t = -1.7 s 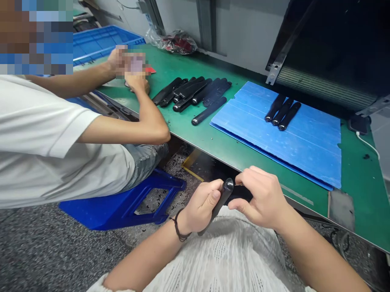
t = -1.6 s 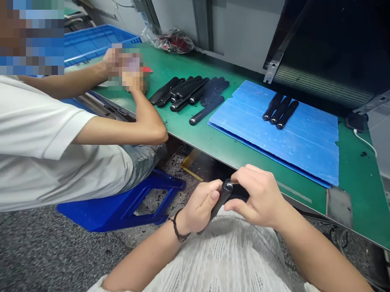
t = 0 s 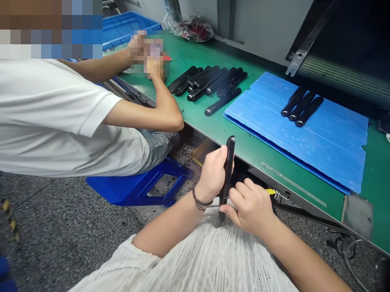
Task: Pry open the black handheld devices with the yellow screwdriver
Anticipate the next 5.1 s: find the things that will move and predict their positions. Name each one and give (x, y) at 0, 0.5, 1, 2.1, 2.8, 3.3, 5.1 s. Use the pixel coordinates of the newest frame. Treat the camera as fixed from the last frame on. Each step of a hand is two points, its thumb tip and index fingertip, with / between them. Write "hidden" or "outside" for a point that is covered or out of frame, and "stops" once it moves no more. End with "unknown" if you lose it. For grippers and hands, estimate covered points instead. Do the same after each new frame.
yellow screwdriver: (269, 191) (268, 195) (282, 201) (312, 138) (311, 189) (230, 174) (261, 172)
black handheld device: (226, 178) (221, 166) (207, 134) (216, 99) stops
black handheld device: (293, 101) (293, 101) (293, 101) (278, 106) (237, 186) (215, 173) (224, 193)
left hand: (225, 143)/(230, 161) (213, 131)/(223, 145) (205, 105)/(206, 120) (260, 107)/(270, 92) (253, 148)/(265, 155) (212, 140)/(226, 138) (227, 159)/(244, 162)
right hand: (220, 208)/(236, 203) (215, 211)/(235, 208) (251, 193)/(232, 170) (281, 130)/(276, 121) (279, 181)/(280, 177) (216, 171)/(213, 167) (260, 175)/(260, 171)

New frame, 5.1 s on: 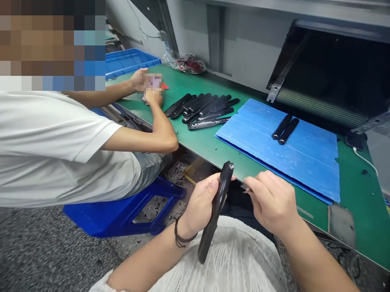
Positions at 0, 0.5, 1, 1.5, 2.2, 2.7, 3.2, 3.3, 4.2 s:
yellow screwdriver: (247, 189) (288, 176) (265, 188) (262, 194) (255, 208) (239, 211) (224, 215) (229, 216) (262, 198)
black handheld device: (216, 212) (220, 213) (217, 201) (217, 198) (205, 186) (196, 186) (209, 192) (208, 189) (218, 214)
left hand: (217, 179)/(234, 180) (222, 180)/(239, 179) (219, 166)/(233, 167) (217, 161)/(232, 163) (197, 156)/(211, 155) (188, 166)/(198, 164) (196, 171)/(198, 169) (198, 173)/(197, 165) (216, 195)/(213, 209)
right hand: (247, 192)/(246, 189) (224, 199)/(250, 190) (209, 220)/(232, 201) (210, 221)/(230, 210) (202, 233)/(222, 228) (226, 209)/(216, 199) (210, 213)/(214, 214) (213, 217)/(219, 217) (210, 232)/(234, 223)

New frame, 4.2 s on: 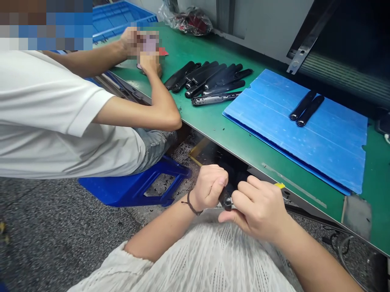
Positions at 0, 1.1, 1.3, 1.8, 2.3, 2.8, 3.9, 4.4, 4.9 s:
yellow screwdriver: (278, 186) (307, 177) (306, 179) (285, 186) (281, 190) (270, 195) (279, 189) (300, 153) outside
black handheld device: (226, 199) (228, 200) (228, 200) (230, 190) (230, 184) (227, 172) (214, 142) (222, 89) (229, 77)
left hand: (225, 179)/(221, 192) (235, 177)/(233, 196) (236, 173)/(234, 193) (234, 153)/(234, 177) (232, 144)/(234, 170) (224, 131)/(231, 156) (206, 103)/(214, 121) (240, 83)/(234, 87) (253, 71)/(251, 71)
right hand: (219, 217)/(244, 209) (235, 190)/(260, 185) (237, 188)/(260, 185) (227, 203)/(244, 192) (226, 202)/(242, 195) (210, 225)/(235, 207) (257, 186)/(250, 168) (293, 144)/(291, 137) outside/(382, 60)

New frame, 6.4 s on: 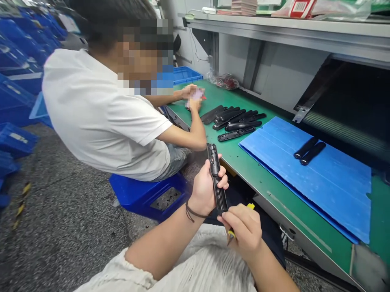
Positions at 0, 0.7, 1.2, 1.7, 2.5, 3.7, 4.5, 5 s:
yellow screwdriver: (241, 220) (291, 201) (330, 185) (307, 200) (293, 207) (279, 217) (236, 213) (248, 216)
black handheld device: (217, 178) (232, 193) (245, 204) (248, 203) (246, 194) (239, 181) (214, 184) (233, 209)
left hand: (211, 159)/(223, 156) (237, 179)/(243, 176) (251, 192)/(258, 186) (252, 188)/(260, 181) (251, 177)/(259, 177) (241, 162)/(247, 164) (211, 171)/(216, 170) (230, 201)/(232, 207)
right hand: (225, 221)/(222, 219) (267, 185)/(266, 183) (263, 189)/(285, 187) (253, 196)/(269, 199) (240, 206)/(257, 209) (227, 218)/(245, 222) (226, 217)/(230, 196) (238, 216)/(239, 216)

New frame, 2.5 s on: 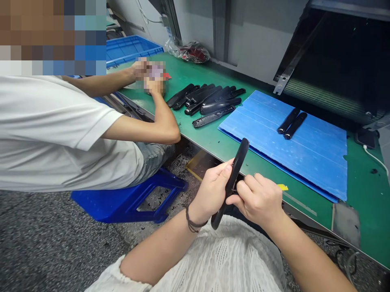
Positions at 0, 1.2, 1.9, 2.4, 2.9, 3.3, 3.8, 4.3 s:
yellow screwdriver: (282, 187) (268, 200) (224, 203) (235, 207) (255, 201) (272, 195) hidden hidden
black handheld device: (230, 183) (222, 169) (196, 177) (217, 204) (223, 210) (223, 203) (223, 204) (223, 209)
left hand: (233, 164)/(243, 161) (220, 148)/(228, 149) (190, 163)/(196, 161) (213, 196)/(218, 200) (223, 196)/(219, 205) (220, 186)/(220, 201) (227, 183)/(229, 197) (228, 186)/(227, 203)
right hand: (225, 199)/(245, 196) (212, 214)/(233, 212) (214, 209)/(215, 187) (225, 210)/(226, 209) (214, 233)/(234, 214) (217, 217)/(238, 210) (240, 190)/(243, 192) (232, 195)/(252, 195)

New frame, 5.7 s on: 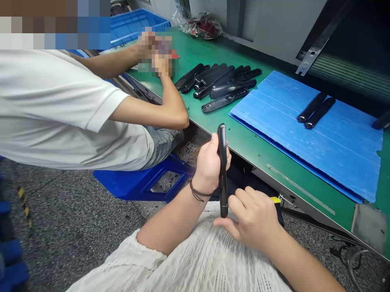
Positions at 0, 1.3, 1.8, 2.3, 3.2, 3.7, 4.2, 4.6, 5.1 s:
yellow screwdriver: (274, 200) (242, 208) (240, 200) (284, 197) (300, 189) (303, 189) (269, 183) (322, 180) (369, 159)
black handheld device: (222, 170) (225, 186) (229, 197) (231, 195) (240, 183) (242, 183) (234, 199) (235, 202) (233, 185)
left hand: (214, 130)/(226, 147) (218, 173)/(220, 168) (228, 182)/(224, 190) (228, 179)/(225, 189) (241, 168)/(229, 184) (246, 167)/(234, 188) (250, 174)/(240, 196) (251, 177)/(241, 199) (246, 165)/(240, 176)
right hand: (213, 223)/(238, 213) (230, 202)/(233, 201) (226, 223)/(244, 209) (228, 214)/(249, 215) (237, 199)/(257, 191) (239, 191)/(260, 194) (256, 190)/(269, 186) (253, 186)/(275, 188) (285, 170)/(286, 159)

